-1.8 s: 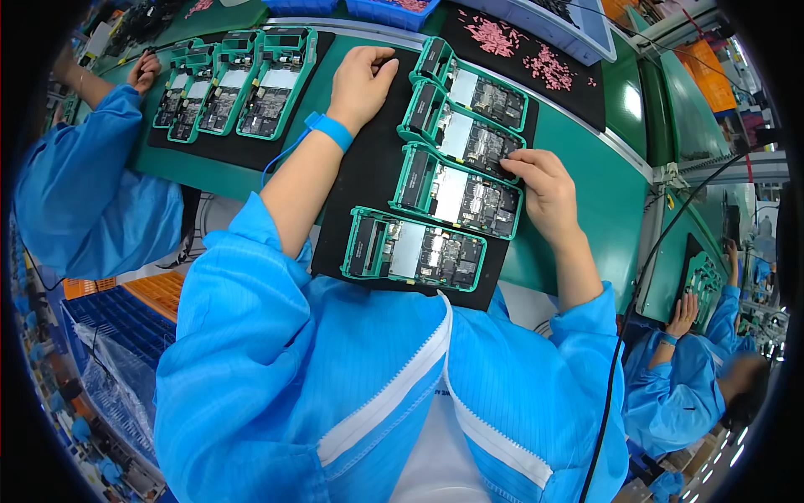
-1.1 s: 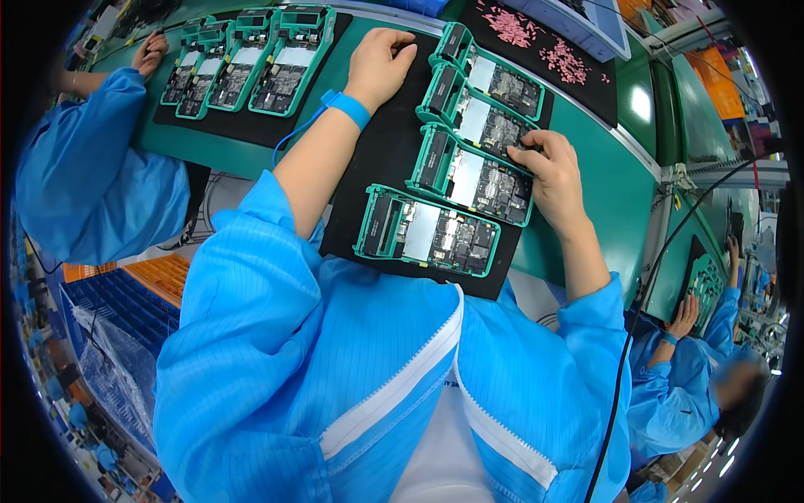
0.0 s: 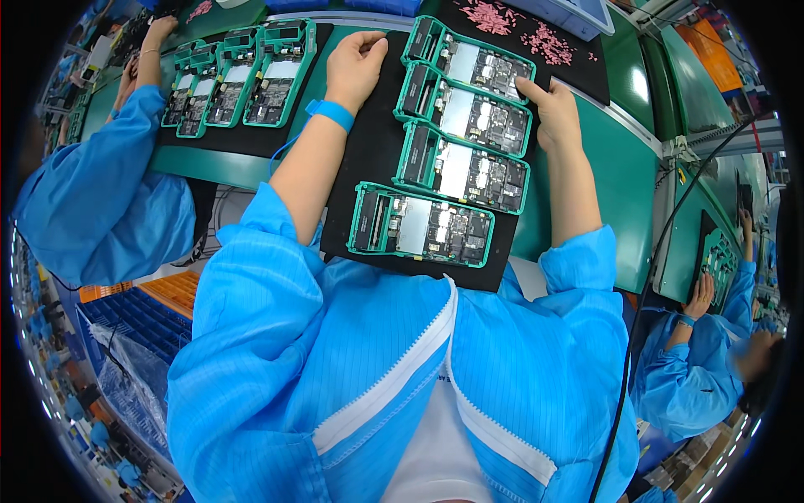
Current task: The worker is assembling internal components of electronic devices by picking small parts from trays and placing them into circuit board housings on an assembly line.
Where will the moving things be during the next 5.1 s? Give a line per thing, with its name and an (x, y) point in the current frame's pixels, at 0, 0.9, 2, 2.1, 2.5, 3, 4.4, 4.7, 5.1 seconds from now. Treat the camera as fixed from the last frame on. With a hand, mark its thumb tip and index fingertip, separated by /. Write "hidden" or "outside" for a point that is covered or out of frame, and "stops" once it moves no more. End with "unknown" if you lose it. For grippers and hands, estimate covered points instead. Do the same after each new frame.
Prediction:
black tray of four green circuit board housings: (445, 148) (653, 223) (667, 215) stops
black tray of four green circuit board housings: (237, 84) (237, 84) (237, 84) (237, 84) (240, 73) (224, 71) (479, 162) (480, 165) (463, 158)
left hand: (384, 42)/(381, 38) (384, 36)/(385, 30) (305, 43)/(315, 30) (236, 53)/(241, 39) (221, 103)/(192, 101) (210, 103)/(183, 104) (471, 282)/(491, 298) (379, 238)/(405, 259) (377, 254)/(395, 255)
right hand: (516, 80)/(517, 78) (689, 264)/(689, 272) (539, 172)/(550, 152) (471, 147)/(477, 114) (280, 91)/(289, 89) (274, 97)/(283, 84) (575, 85)/(564, 85) (594, 121)/(589, 115) (565, 83)/(556, 80)

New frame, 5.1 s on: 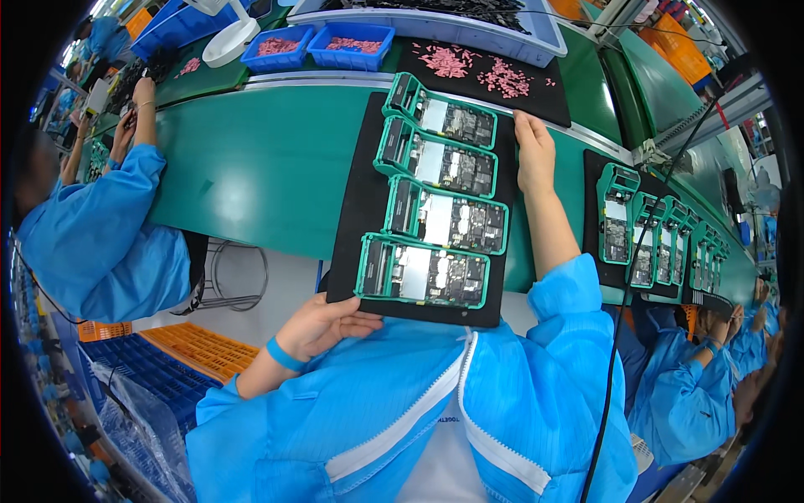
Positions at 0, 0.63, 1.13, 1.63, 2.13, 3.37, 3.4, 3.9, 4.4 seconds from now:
black tray of four green circuit board housings: (430, 201) (430, 183) stops
left hand: (355, 296)/(373, 297) (278, 191)/(275, 193) (466, 60)/(464, 59) (478, 73)/(476, 70) (472, 86)/(470, 84) (454, 103)/(455, 103) (455, 104)/(456, 103) (472, 84)/(474, 82) (481, 80)/(479, 77)
right hand: (520, 115)/(513, 113) (520, 96)/(522, 93) (490, 88)/(495, 89) (519, 98)/(522, 98) (517, 97)/(521, 98) (482, 140)/(483, 137) (483, 140)/(483, 137) (492, 150)/(479, 138) (507, 87)/(509, 85)

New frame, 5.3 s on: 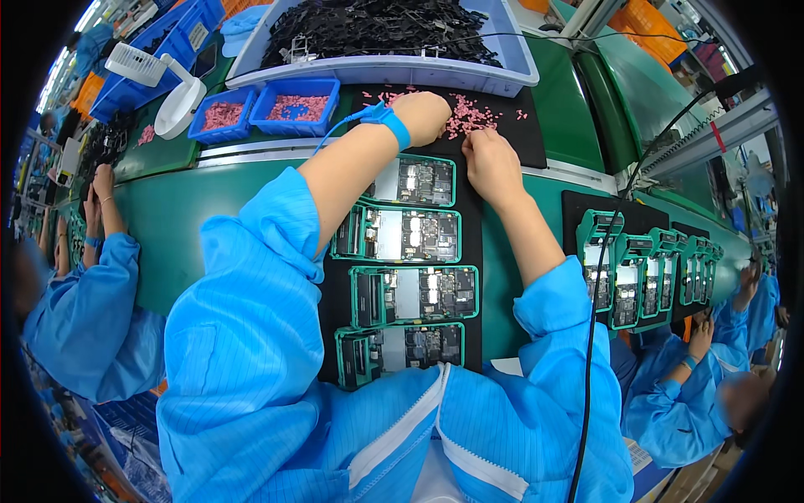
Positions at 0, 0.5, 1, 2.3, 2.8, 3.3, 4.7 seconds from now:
left hand: (435, 133)/(434, 129) (427, 136)/(427, 135) (438, 224)/(434, 219) (431, 285)/(433, 280) (432, 280)/(434, 277) (407, 139)/(409, 136) (420, 183)/(419, 181)
right hand: (470, 148)/(472, 146) (474, 158)/(474, 155) (483, 222)/(486, 220) (447, 337)/(451, 336) (448, 348)/(448, 340) (453, 314)/(448, 307) (473, 203)/(479, 205)

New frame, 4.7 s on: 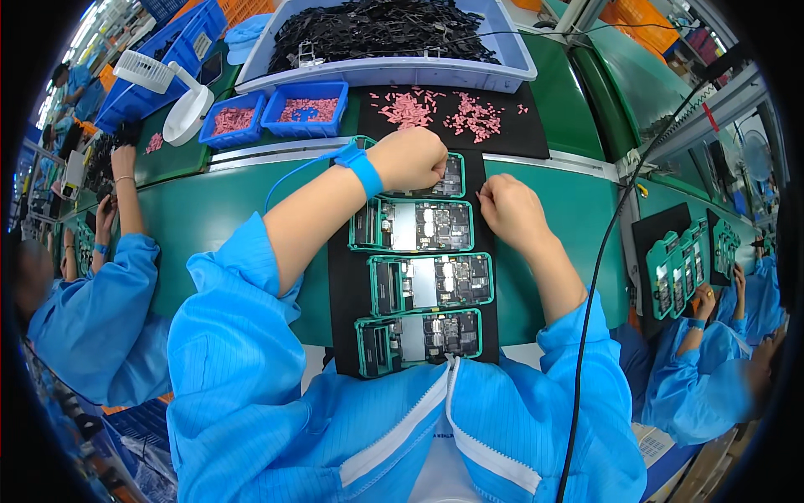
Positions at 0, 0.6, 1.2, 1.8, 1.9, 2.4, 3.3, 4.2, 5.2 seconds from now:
left hand: (432, 175)/(431, 174) (428, 178)/(431, 175) (427, 192)/(427, 188) (332, 156)/(336, 145) (330, 163)/(332, 153) (351, 148)/(354, 139) (326, 136)/(327, 129) (321, 139)/(318, 130) (326, 136)/(321, 124)
right hand: (484, 193)/(489, 195) (482, 196)/(488, 197) (476, 211)/(477, 209) (456, 238)/(458, 235) (456, 236)/(460, 234) (473, 227)/(475, 225) (487, 208)/(477, 200) (637, 192)/(637, 186) (689, 218)/(685, 232)

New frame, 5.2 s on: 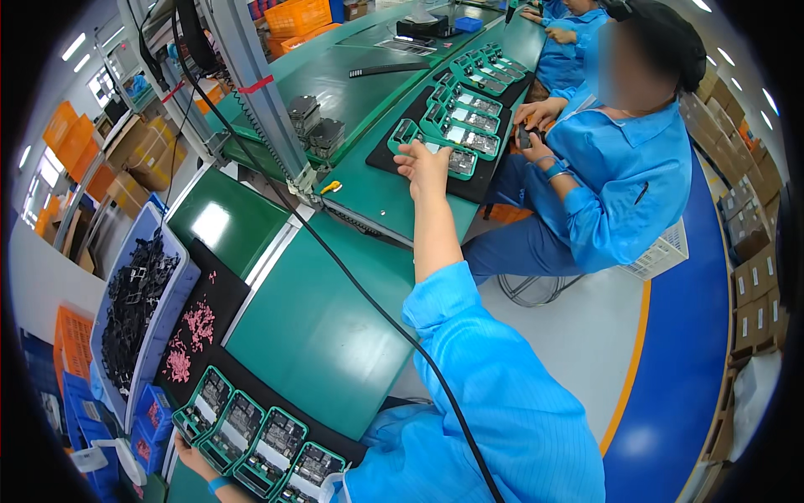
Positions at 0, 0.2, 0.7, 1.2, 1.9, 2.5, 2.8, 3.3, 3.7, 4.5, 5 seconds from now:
black tray of four green circuit board housings: (261, 439) (261, 439) (261, 439) (266, 444) (291, 424) (377, 274) (350, 298) stops
left hand: (191, 432)/(183, 427) (191, 431)/(184, 427) (192, 434)/(183, 429) (193, 435)/(183, 430) (189, 436)/(188, 433) (194, 438)/(195, 433) (191, 434)/(191, 429) (195, 436)/(194, 431) (184, 439)/(181, 434) outside outside
right hand: (414, 141)/(438, 143) (414, 142)/(435, 144) (314, 233)/(312, 227) (231, 370)/(241, 363) (286, 336)/(289, 342) (454, 232)/(471, 216) (375, 324)/(385, 289) (210, 460)/(181, 434) (225, 443)/(214, 437) (225, 445)/(218, 444) (230, 448)/(222, 446)

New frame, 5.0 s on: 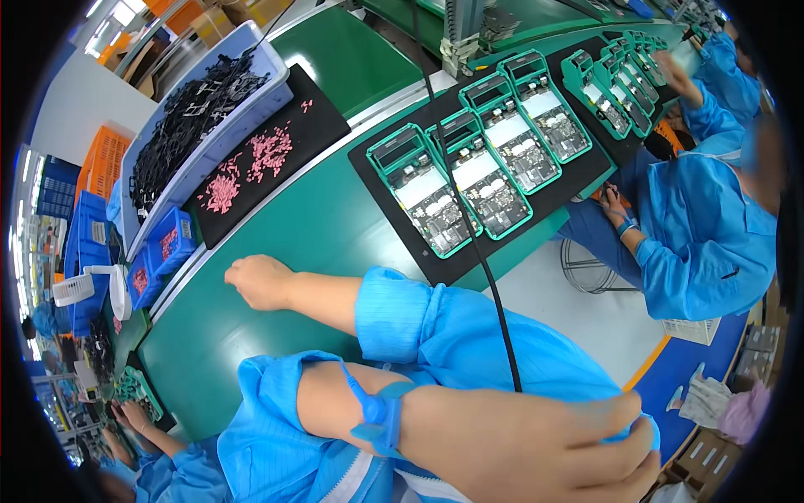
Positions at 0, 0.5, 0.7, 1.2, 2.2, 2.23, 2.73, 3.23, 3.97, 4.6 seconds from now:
left hand: (563, 495)/(595, 494) (377, 305)/(397, 283) (235, 204)/(234, 195) (281, 182)/(279, 183) (255, 285)/(254, 286) (255, 285)/(253, 286) (264, 273)/(266, 273) (253, 271)/(251, 274) (288, 307)/(286, 310) (288, 304)/(286, 308)
right hand: (245, 288)/(236, 284) (238, 297)/(228, 293) (242, 293)/(233, 289) (251, 293)/(241, 283) (294, 177)/(299, 175) (293, 177)/(298, 176) (317, 163)/(322, 162) (298, 203)/(298, 193) (289, 211)/(290, 201) (289, 212)/(289, 206)

